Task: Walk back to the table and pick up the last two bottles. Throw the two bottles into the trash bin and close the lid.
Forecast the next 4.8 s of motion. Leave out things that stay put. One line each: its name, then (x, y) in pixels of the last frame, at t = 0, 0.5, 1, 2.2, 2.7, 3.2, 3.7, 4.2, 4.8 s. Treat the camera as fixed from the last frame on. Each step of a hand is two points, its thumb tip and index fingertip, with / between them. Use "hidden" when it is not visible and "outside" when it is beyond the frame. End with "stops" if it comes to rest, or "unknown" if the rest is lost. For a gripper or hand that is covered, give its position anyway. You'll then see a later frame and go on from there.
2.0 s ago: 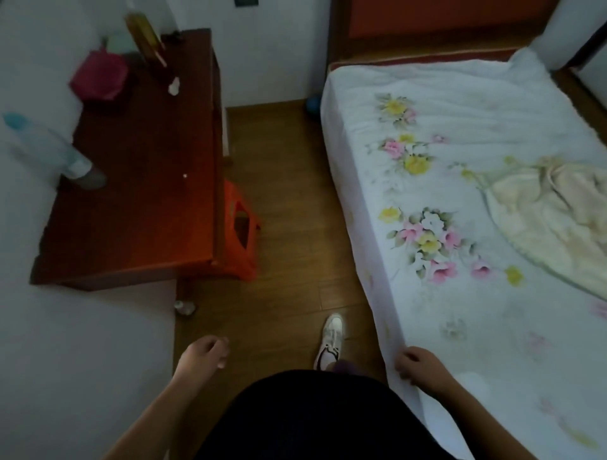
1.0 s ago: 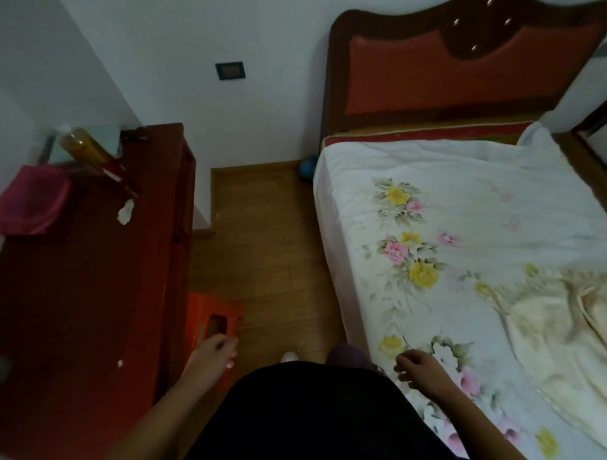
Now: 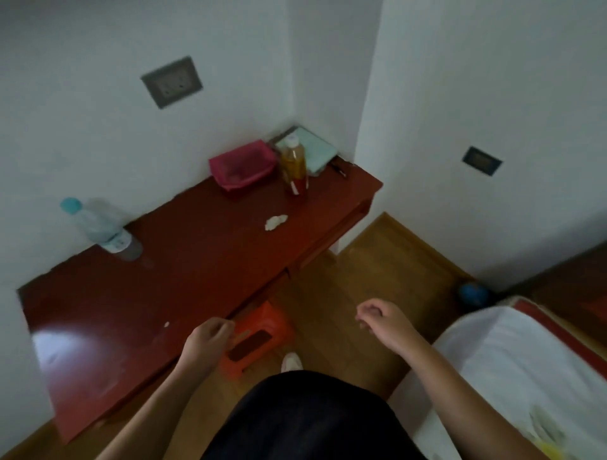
clear water bottle with blue cap: (104, 230) (104, 230) (104, 230) (113, 224) (118, 260) outside outside outside outside
amber tea bottle with white cap: (294, 166) (294, 166) (296, 163) (225, 203) (234, 209) (178, 327) outside outside outside
left hand: (231, 324)/(238, 331) (188, 253)/(196, 254) (185, 251)/(191, 250) (127, 221)/(108, 228) (134, 251)/(111, 260) outside outside outside outside
right hand: (357, 311)/(354, 312) (302, 202)/(311, 194) (283, 166)/(299, 153) (214, 208)/(216, 189) (223, 214)/(222, 194) (183, 336)/(157, 325) outside outside outside

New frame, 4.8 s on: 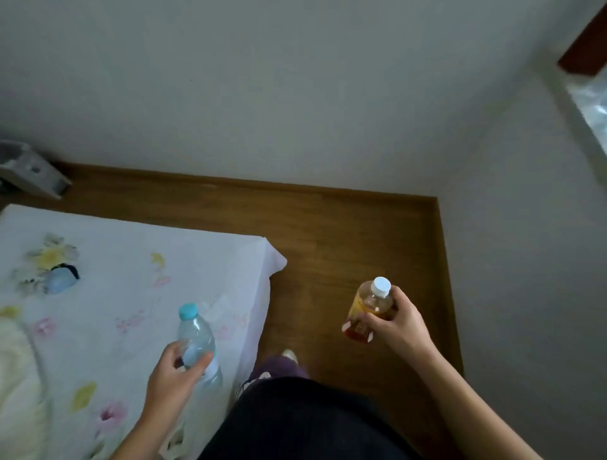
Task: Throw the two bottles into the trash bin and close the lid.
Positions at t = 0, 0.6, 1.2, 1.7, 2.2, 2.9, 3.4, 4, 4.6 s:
clear water bottle with blue cap: (198, 346) (238, 171) (214, 114) (154, 140) (75, 80) outside outside outside outside
amber tea bottle with white cap: (368, 310) (358, 171) (302, 73) (203, 57) (138, 39) outside outside outside outside
left hand: (213, 356)/(196, 347) (247, 183)/(236, 182) (225, 123)/(213, 131) (167, 143)/(155, 160) (89, 89)/(79, 99) outside outside outside outside
right hand: (361, 315)/(374, 290) (351, 183)/(368, 178) (298, 85)/(309, 88) (208, 72)/(204, 65) (142, 51)/(150, 55) (6, 53)/(0, 51) outside outside outside

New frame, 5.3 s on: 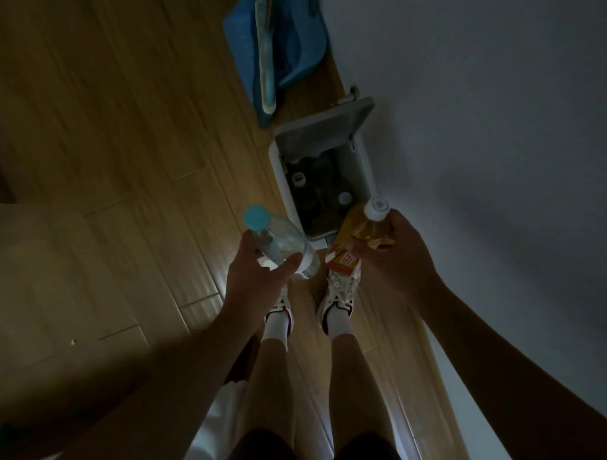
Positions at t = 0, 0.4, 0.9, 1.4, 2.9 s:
clear water bottle with blue cap: (283, 243) (283, 211) (280, 208) (321, 201) hidden
amber tea bottle with white cap: (359, 235) (349, 172) (323, 182) (334, 176) hidden
gray trash bin lid: (322, 130) (322, 130) (322, 130) (322, 130) (328, 184)
left hand: (300, 259)/(274, 231) (300, 228)/(276, 203) (297, 226)/(273, 199) (336, 222)/(315, 194) (258, 303)/(264, 312)
right hand: (346, 245)/(364, 213) (332, 191)/(354, 156) (335, 188)/(346, 183) (378, 248)/(375, 241) (340, 244)/(340, 214)

